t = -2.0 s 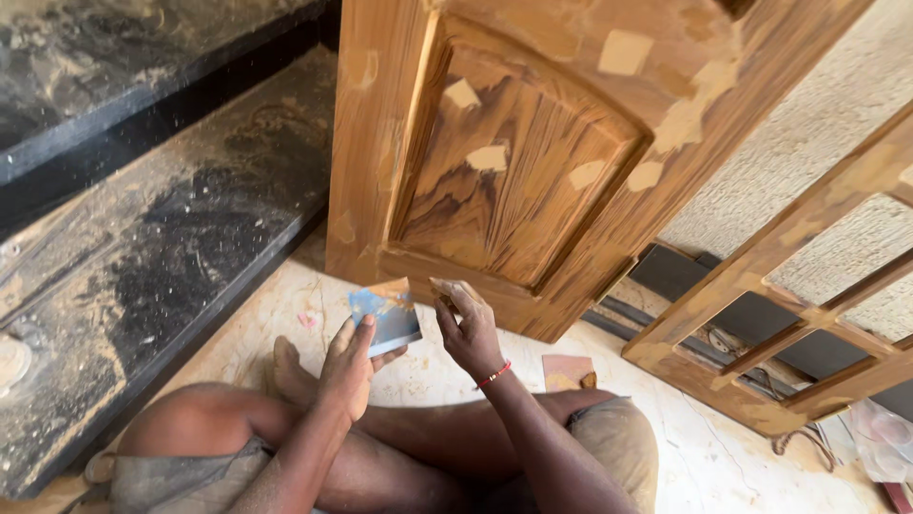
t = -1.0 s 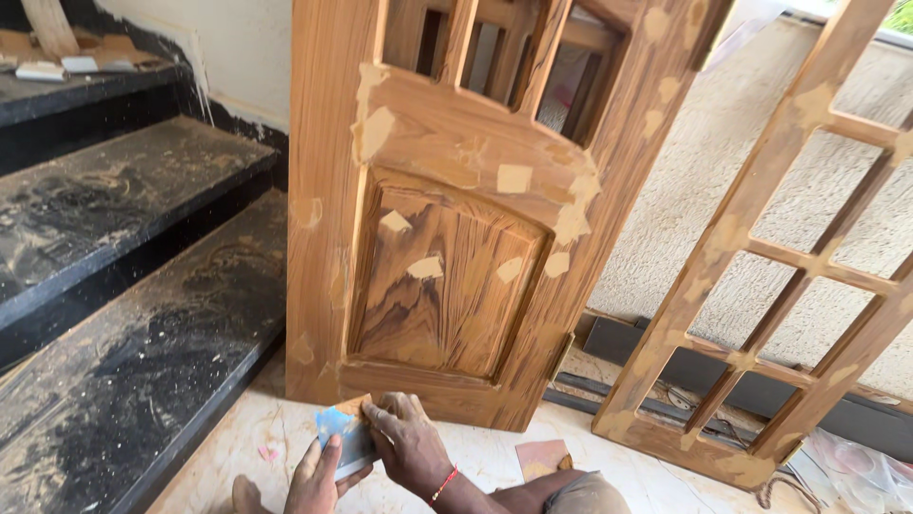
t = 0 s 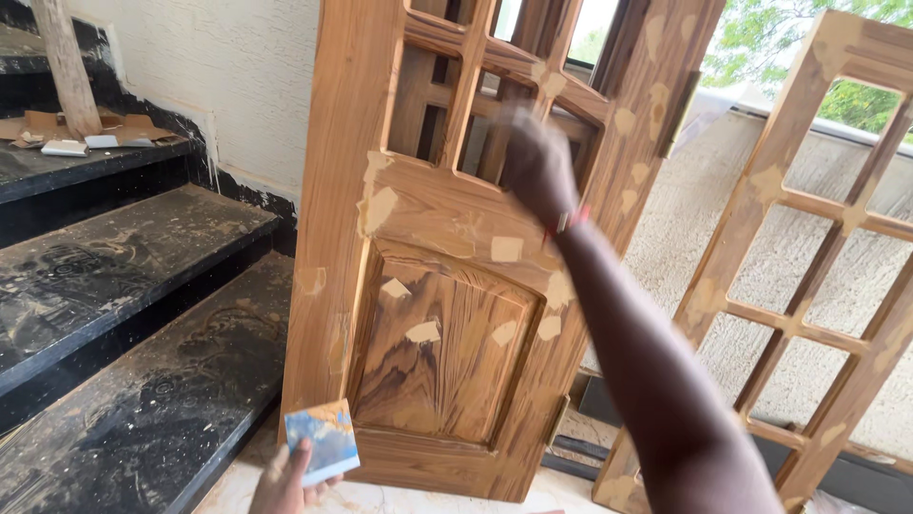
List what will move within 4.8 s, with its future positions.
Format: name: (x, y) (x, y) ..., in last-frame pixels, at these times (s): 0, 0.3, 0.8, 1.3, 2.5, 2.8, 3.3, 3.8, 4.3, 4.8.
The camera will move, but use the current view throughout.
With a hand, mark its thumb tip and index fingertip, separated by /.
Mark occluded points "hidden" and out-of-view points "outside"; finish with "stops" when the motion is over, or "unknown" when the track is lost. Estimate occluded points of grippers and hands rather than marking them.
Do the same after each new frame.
right hand: (510, 136)/(493, 124) (510, 46)/(487, 39) (497, 35)/(480, 31) (492, 55)/(477, 44) (486, 67)/(470, 57) (490, 70)/(472, 70) (482, 51)/(458, 32) (478, 59)/(452, 40) (484, 50)/(462, 37) (479, 39)/(457, 20)

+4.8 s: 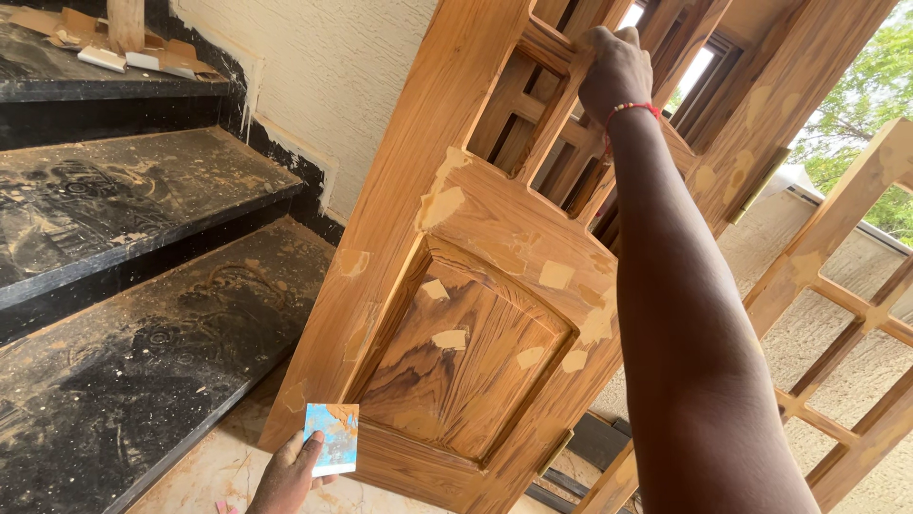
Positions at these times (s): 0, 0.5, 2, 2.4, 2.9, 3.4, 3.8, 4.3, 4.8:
blue putty scraper blade smeared with tan filler: (332, 438) (327, 441) (310, 463) stops
left hand: (318, 435)/(324, 438) (311, 434)/(319, 437) (300, 454)/(306, 455) (303, 454)/(305, 457) (305, 454)/(311, 461) stops
right hand: (604, 67)/(585, 42) (609, 57)/(582, 61) (540, 186)/(521, 173) (538, 192)/(517, 175) (539, 184)/(518, 172) (552, 190)/(534, 180) (559, 205)/(547, 184) (545, 211)/(535, 188) (559, 204)/(547, 193)

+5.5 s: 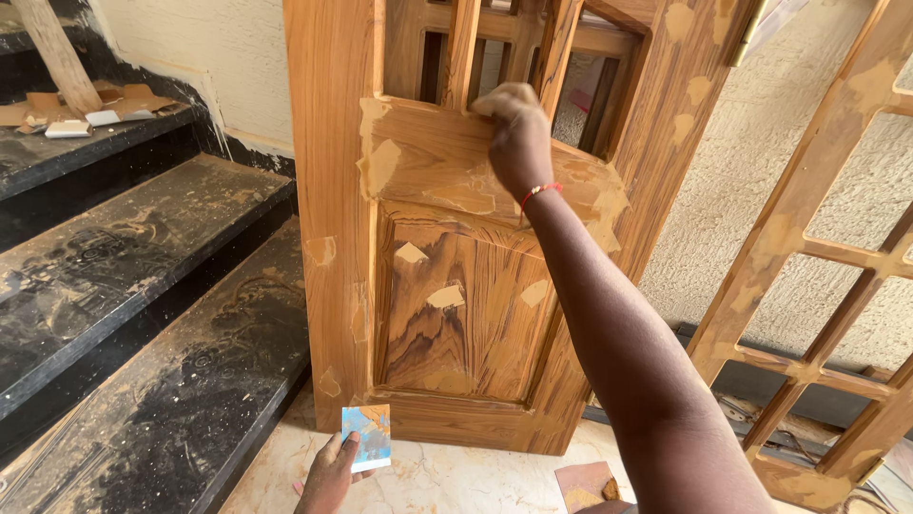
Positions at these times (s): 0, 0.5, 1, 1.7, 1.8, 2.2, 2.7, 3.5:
right hand: (495, 111)/(474, 109) (488, 112)/(469, 106) (487, 126)/(469, 113) (540, 117)/(532, 124) (541, 124)/(533, 125) (550, 134)/(523, 128) (545, 125)/(525, 120) (547, 140)/(515, 138)

